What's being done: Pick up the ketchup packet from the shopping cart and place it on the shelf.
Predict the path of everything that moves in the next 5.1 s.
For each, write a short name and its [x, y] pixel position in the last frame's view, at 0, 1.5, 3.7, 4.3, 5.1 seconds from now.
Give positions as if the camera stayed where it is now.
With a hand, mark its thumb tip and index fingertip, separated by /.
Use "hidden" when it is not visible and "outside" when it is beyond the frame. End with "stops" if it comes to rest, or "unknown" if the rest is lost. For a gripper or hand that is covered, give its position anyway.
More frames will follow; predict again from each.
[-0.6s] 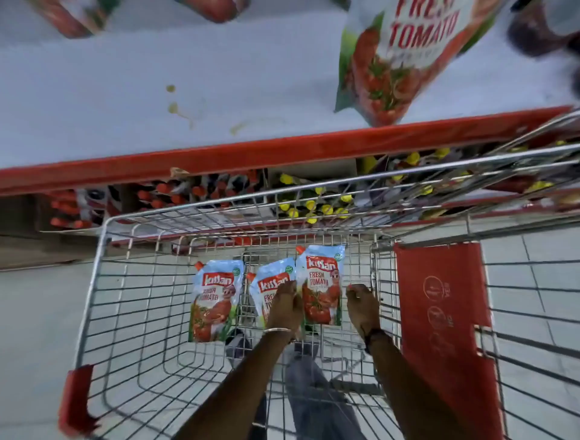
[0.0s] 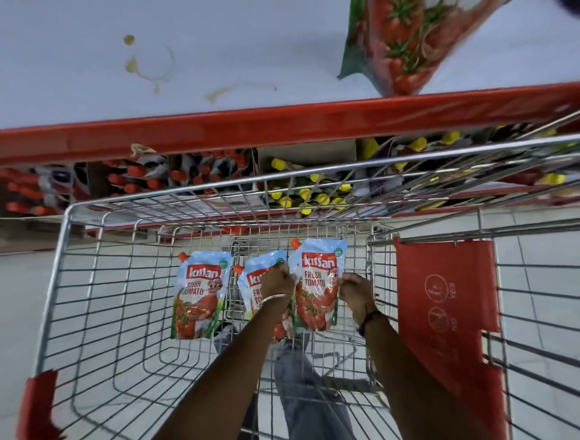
Kissan tomato ketchup pouch: [317, 283] outside [296, 36] stops
Kissan tomato ketchup pouch: [259, 289] [259, 289] [274, 297] [185, 271] outside
left hand: [294, 275]/[290, 277] outside [242, 304]/[236, 301] [62, 319]/[38, 336] unknown
right hand: [342, 288]/[335, 285] outside [293, 301]/[287, 296] [193, 305]/[168, 313] outside

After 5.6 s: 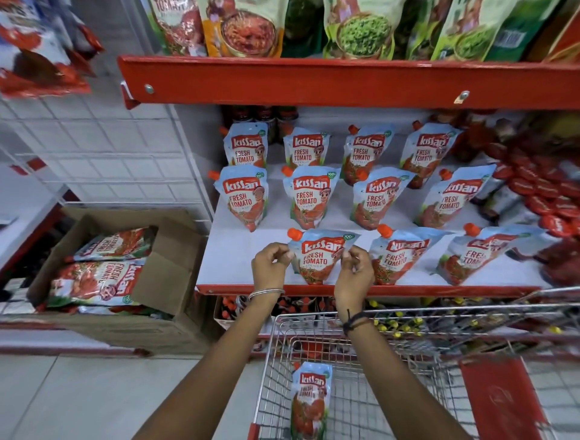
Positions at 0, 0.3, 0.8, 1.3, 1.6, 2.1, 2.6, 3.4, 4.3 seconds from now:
Kissan tomato ketchup pouch: [311, 400] [311, 400] [311, 400] [311, 396] [312, 398] [327, 399] [329, 401] [297, 349] [242, 253]
left hand: [290, 256]/[293, 255] [289, 255]/[290, 254] [293, 323]/[290, 313] [304, 397]/[291, 395] [304, 397]/[296, 397] [311, 392]/[307, 392] [315, 391]/[312, 393] [266, 349]/[270, 350] [211, 251]/[209, 245]
right hand: [348, 251]/[346, 249] [347, 252]/[345, 247] [349, 334]/[349, 328] [337, 408]/[333, 405] [333, 407]/[331, 407] [345, 403]/[342, 401] [345, 397]/[345, 395] [327, 349]/[322, 342] [267, 254]/[263, 250]

